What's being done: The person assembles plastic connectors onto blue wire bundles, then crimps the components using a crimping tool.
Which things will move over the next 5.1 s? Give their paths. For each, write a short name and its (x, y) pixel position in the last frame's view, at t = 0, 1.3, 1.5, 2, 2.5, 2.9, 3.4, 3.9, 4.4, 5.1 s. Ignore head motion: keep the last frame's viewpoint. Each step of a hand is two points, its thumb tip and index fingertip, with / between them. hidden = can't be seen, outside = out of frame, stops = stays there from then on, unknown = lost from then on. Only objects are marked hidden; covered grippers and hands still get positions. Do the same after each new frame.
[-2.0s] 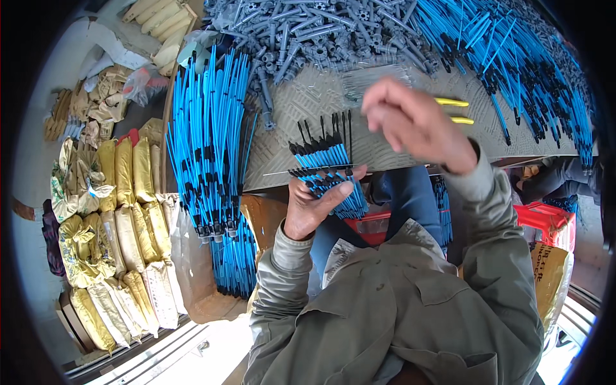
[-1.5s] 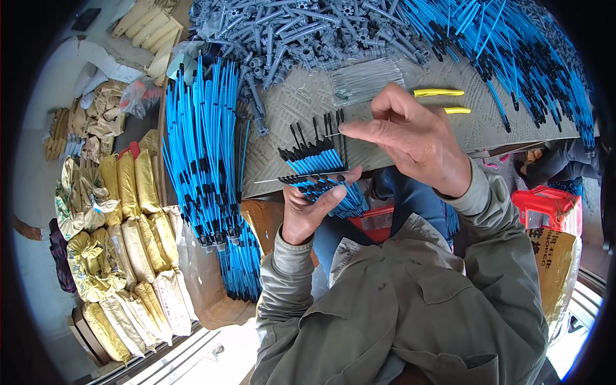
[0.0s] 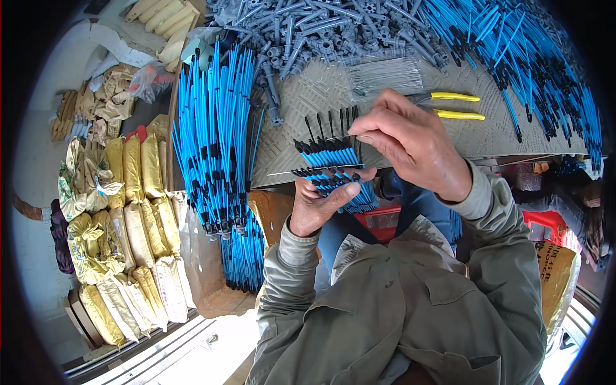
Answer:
bundle of blue ribs with black tips: (334, 166) (337, 173) (335, 174) (336, 179) (335, 181) (334, 184) (333, 191) (332, 191) (336, 191) (343, 176)
thin metal wire: hidden hidden hidden hidden hidden hidden hidden hidden (326, 181) (343, 166)
left hand: (358, 187)/(362, 172) (362, 198)/(370, 181) (361, 198)/(368, 182) (361, 202)/(366, 187) (361, 207)/(364, 194) (359, 209)/(357, 196) (358, 209)/(357, 198) (355, 208)/(354, 195) (355, 209)/(347, 188) (367, 206)/(373, 189)
right hand: (369, 142)/(359, 133) (342, 166)/(332, 148) (335, 166)/(329, 148) (332, 166)/(330, 153) (332, 167)/(318, 159) (326, 180)/(317, 169) (329, 187)/(319, 178) (323, 187)/(321, 177) (320, 189)/(321, 179) (383, 163)/(366, 129)

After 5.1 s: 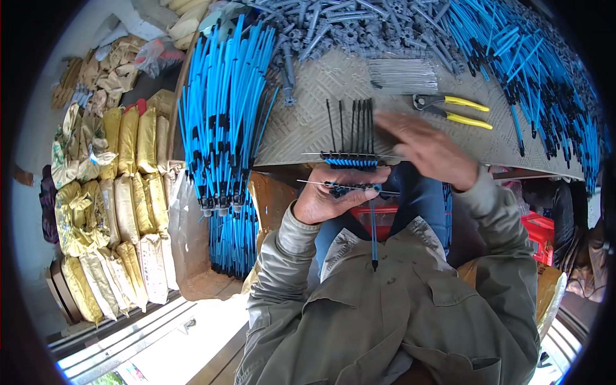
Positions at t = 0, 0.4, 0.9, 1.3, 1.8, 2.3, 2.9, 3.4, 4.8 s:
bundle of blue ribs with black tips: (351, 164) (353, 174) (355, 180) (351, 184) (353, 186) (357, 184) (351, 181) (353, 188) (359, 190)
thin metal wire: (352, 154) (357, 189) (362, 193) (347, 202) (349, 197) (344, 185) (345, 201) (352, 210) (359, 217)
left hand: (372, 196)/(380, 181) (367, 217)/(381, 197) (361, 213)/(376, 192) (357, 217)/(373, 190) (347, 224)/(361, 194) (303, 238)/(307, 182) (337, 168)/(366, 146) (336, 180)/(370, 144) (339, 175)/(370, 143)
right hand: (392, 156)/(379, 121) (363, 174)/(337, 141) unknown

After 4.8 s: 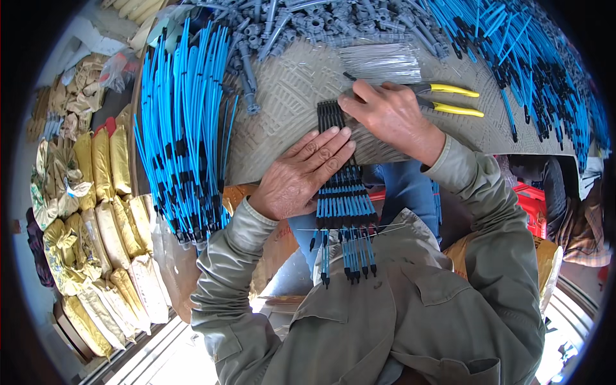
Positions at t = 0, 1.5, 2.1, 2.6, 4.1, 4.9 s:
bundle of blue ribs with black tips: (343, 197) (336, 180) (335, 205) (342, 222) (339, 188) (415, 237)
left hand: (319, 182)/(351, 144) (336, 186)/(347, 140) (334, 189)/(340, 145) (346, 196)/(349, 142) (357, 178)/(334, 135) (412, 218)/(412, 172)
right hand: (361, 110)/(350, 101) (343, 222)/(350, 208) (328, 219)/(326, 206) (344, 230)/(335, 221) (365, 190)/(376, 174) (403, 246)/(382, 225)

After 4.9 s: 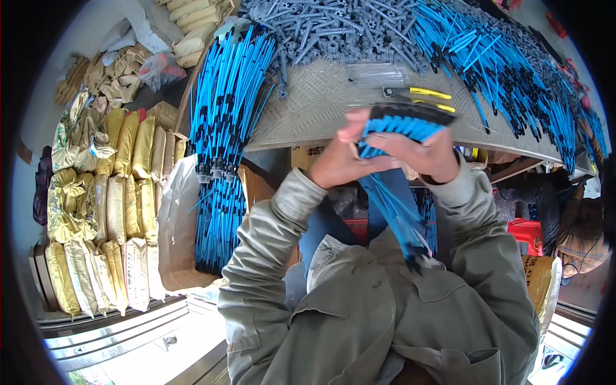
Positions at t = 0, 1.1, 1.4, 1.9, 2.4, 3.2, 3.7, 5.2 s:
bundle of blue ribs with black tips: (393, 168) (422, 161) (413, 169) (411, 166) (406, 163) (405, 168) (408, 168) (418, 173)
grey plastic connector: hidden hidden (347, 113) (367, 134) (371, 132) (372, 134) (378, 134) (385, 145)
left hand: (393, 169)/(392, 135) (318, 43)/(306, 43) (333, 102)/(340, 98) (352, 132)/(369, 128) (354, 125)/(369, 119) (357, 128)/(368, 121) (380, 152)/(369, 122) (386, 159)/(377, 132)
right hand: (375, 140)/(360, 127) (410, 159)/(401, 154) (403, 162)/(394, 156) (401, 164)/(389, 150) (395, 162)/(384, 150) (391, 167)/(381, 152) (396, 165)/(390, 150) (405, 171)/(404, 147)

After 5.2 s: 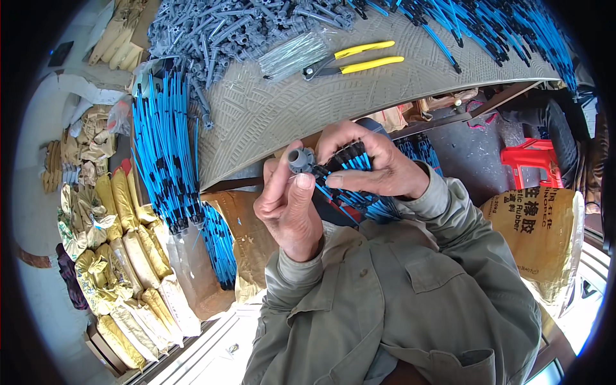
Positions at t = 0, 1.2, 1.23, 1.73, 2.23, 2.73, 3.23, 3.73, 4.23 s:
bundle of blue ribs with black tips: (352, 181) (346, 193) (346, 192) (343, 197) (346, 202) (346, 201) (367, 187) (341, 170) (340, 176)
grey plastic connector: (301, 161) (305, 179) (306, 179) (300, 183) (305, 192) (315, 200) (341, 179) (302, 166) (301, 163)
left hand: (306, 179)/(289, 148) (297, 199)/(301, 159) (299, 200)/(303, 160) (294, 206)/(297, 168) (296, 207)/(314, 175) (300, 224)/(323, 182) (341, 217)/(342, 152) (315, 179)/(302, 147) (312, 177)/(302, 147)
right hand: (334, 186)/(324, 155) (336, 186)/(325, 164) (337, 184)/(327, 163) (339, 203)/(335, 183) (340, 203)/(331, 189) (345, 211)/(334, 194) (350, 217)/(374, 190) (328, 186)/(344, 169) (335, 177)/(331, 158)

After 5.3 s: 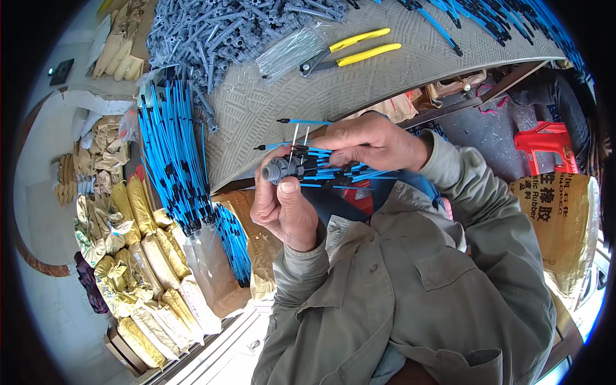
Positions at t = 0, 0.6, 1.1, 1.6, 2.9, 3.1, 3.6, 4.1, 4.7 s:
bundle of blue ribs with black tips: (332, 171) (328, 168) (325, 170) (324, 177) (367, 181) (370, 184) (268, 255) (277, 252) (269, 245)
grey plastic connector: (280, 170) (292, 178) (288, 194) (275, 195) (334, 205) (301, 233) (245, 279) (270, 262) (261, 262)
yellow-handled crimping pliers: (341, 55) (341, 55) (341, 55) (341, 55) (341, 55) (341, 55) (345, 53) (246, 193) (273, 209)
left hand: (289, 179)/(283, 152) (304, 184)/(293, 156) (307, 195)/(291, 161) (284, 204)/(283, 170) (369, 181)/(342, 176) (361, 200)/(331, 199) (259, 260)/(241, 262) (288, 247)/(266, 244) (281, 248)/(255, 241)
right hand: (339, 173)/(311, 150) (343, 174)/(312, 160) (347, 190)/(316, 179) (336, 195)/(321, 177) (382, 194)/(386, 179) (382, 199)/(384, 189) (360, 56)/(365, 39) (270, 234)/(266, 225) (291, 181)/(263, 181)

